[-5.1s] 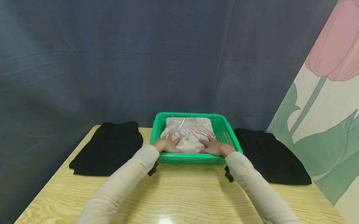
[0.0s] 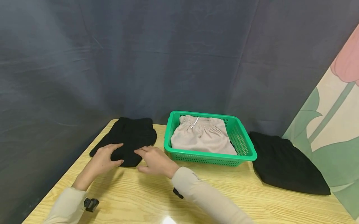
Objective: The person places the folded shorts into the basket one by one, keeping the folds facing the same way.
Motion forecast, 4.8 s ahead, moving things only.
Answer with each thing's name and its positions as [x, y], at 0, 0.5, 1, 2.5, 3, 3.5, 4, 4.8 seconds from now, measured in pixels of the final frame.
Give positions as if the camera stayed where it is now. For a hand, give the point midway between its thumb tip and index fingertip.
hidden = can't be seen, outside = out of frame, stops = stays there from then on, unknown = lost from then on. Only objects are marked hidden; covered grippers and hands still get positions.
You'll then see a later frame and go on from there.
folded black shorts: [127, 141] [127, 142] [127, 141] [130, 146] [131, 150] [130, 155] [130, 157] [130, 162]
left hand: [127, 153] [126, 160] [126, 162] [132, 168] [132, 173] [132, 181] [133, 185] [131, 156]
right hand: [140, 159] [137, 162] [137, 164] [145, 168] [146, 174] [146, 181] [146, 186] [147, 156]

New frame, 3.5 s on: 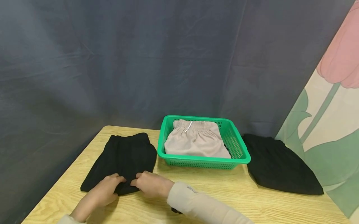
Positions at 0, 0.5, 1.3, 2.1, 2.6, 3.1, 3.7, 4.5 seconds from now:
folded black shorts: [123, 162] [122, 164] [123, 169] stops
left hand: [125, 189] [126, 193] [124, 163] [102, 158] [104, 161] [108, 162] [109, 165] [115, 163]
right hand: [140, 189] [139, 193] [141, 162] [150, 157] [149, 158] [147, 159] [143, 161] [142, 161]

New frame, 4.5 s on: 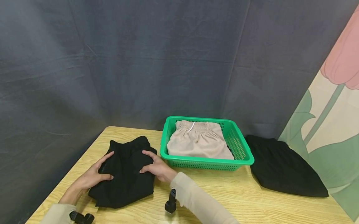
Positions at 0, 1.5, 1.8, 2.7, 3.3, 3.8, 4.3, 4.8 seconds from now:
folded black shorts: [124, 172] [123, 168] [123, 165] [131, 159] [140, 154] [149, 152] [156, 149] [167, 146]
left hand: [117, 164] [114, 159] [113, 157] [119, 150] [127, 145] [134, 143] [142, 139] [153, 137]
right hand: [144, 162] [142, 155] [142, 153] [153, 146] [163, 143] [172, 140] [179, 138] [189, 137]

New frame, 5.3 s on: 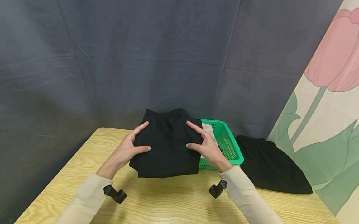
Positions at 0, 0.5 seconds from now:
folded black shorts: [168, 144] [175, 141]
left hand: [153, 135] [161, 131]
right hand: [190, 134] [198, 131]

